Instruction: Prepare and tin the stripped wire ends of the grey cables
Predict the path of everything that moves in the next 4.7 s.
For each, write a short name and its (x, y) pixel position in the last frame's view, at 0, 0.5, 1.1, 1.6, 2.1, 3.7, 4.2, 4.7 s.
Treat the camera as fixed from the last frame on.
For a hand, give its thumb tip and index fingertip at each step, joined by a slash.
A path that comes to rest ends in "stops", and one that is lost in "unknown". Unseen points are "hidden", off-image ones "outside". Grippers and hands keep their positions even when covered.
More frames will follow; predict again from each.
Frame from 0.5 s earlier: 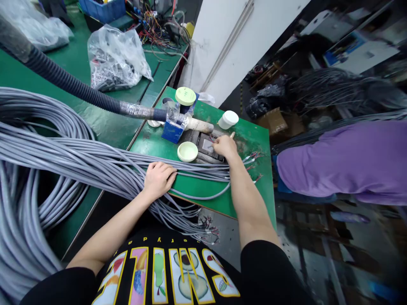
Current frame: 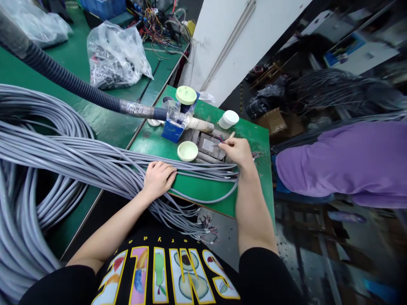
grey cable with stripped wire ends: (229, 194) (234, 198) (215, 200) (221, 197) (224, 192) (207, 174) (208, 176) (208, 198)
left hand: (175, 172)/(177, 170) (176, 172)/(177, 171) (176, 173)/(176, 171) (176, 173)/(176, 171) (175, 172)/(177, 171) (202, 193)/(202, 164) (203, 186)/(201, 169) (202, 189)/(202, 181)
right hand: (219, 144)/(224, 150) (225, 151)/(229, 158) (191, 149)/(191, 152) (202, 144)/(202, 147) (216, 145)/(216, 147) unknown

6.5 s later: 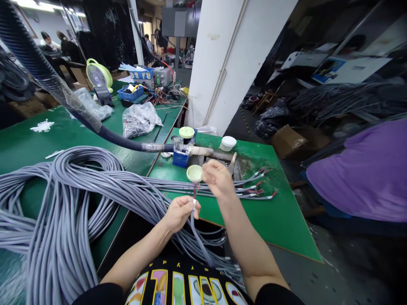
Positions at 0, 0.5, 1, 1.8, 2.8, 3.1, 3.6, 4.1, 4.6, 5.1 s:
grey cable with stripped wire ends: (193, 222) (190, 218) (189, 217) (189, 219) (188, 215) (210, 208) (232, 179) (223, 182) (221, 181) (241, 170)
left hand: (195, 201)/(198, 206) (189, 196)/(194, 201) (187, 197)/(193, 201) (187, 197)/(193, 204) (181, 187)/(183, 191) (189, 185)/(195, 188) (184, 191)/(187, 190) stops
right hand: (204, 166)/(212, 174) (189, 181)/(192, 186) (188, 180)/(190, 184) (184, 185)/(187, 183) (196, 199)/(186, 196) (197, 195)/(191, 189) (209, 163)/(204, 163) (196, 165)/(192, 166) (195, 165)/(192, 167) (225, 156)/(221, 156)

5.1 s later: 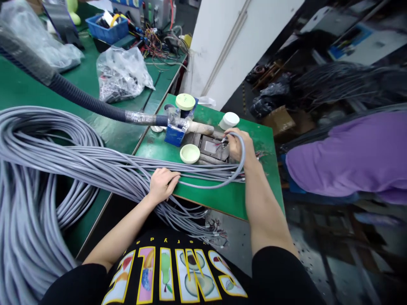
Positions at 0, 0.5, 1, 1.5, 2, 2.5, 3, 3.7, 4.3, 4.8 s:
grey cable with stripped wire ends: (243, 154) (238, 155) (244, 159) (210, 224) (204, 231) (199, 227) (198, 226) (197, 228) (202, 229) (181, 181)
left hand: (178, 177)/(180, 175) (179, 177)/(181, 175) (178, 177)/(180, 175) (201, 192)/(207, 195) (197, 196)/(203, 200) (194, 191)/(198, 198) (193, 190)/(197, 198) (191, 190)/(197, 194) (200, 195)/(200, 205) (193, 174)/(193, 171)
right hand: (228, 137)/(223, 135) (224, 137)/(220, 137) (229, 139)/(224, 138) (204, 216)/(203, 214) (199, 221)/(196, 221) (195, 220)/(189, 220) (195, 219)/(189, 219) (194, 220)/(186, 219) (206, 220)/(194, 220) (234, 237)/(227, 226)

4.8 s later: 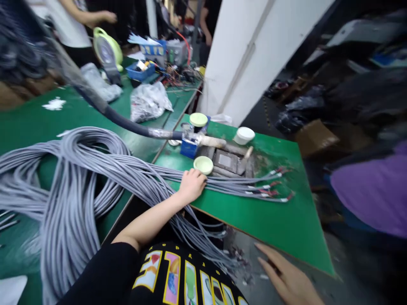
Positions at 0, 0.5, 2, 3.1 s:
grey cable with stripped wire ends: (193, 188) (220, 189) hidden hidden
left hand: (205, 183)/(205, 179) (206, 192)/(207, 191) (212, 198)/(211, 197) (203, 214)/(211, 210)
right hand: (250, 253)/(242, 241) (250, 187)/(240, 182) (220, 220)/(211, 224) (210, 210)/(211, 194)

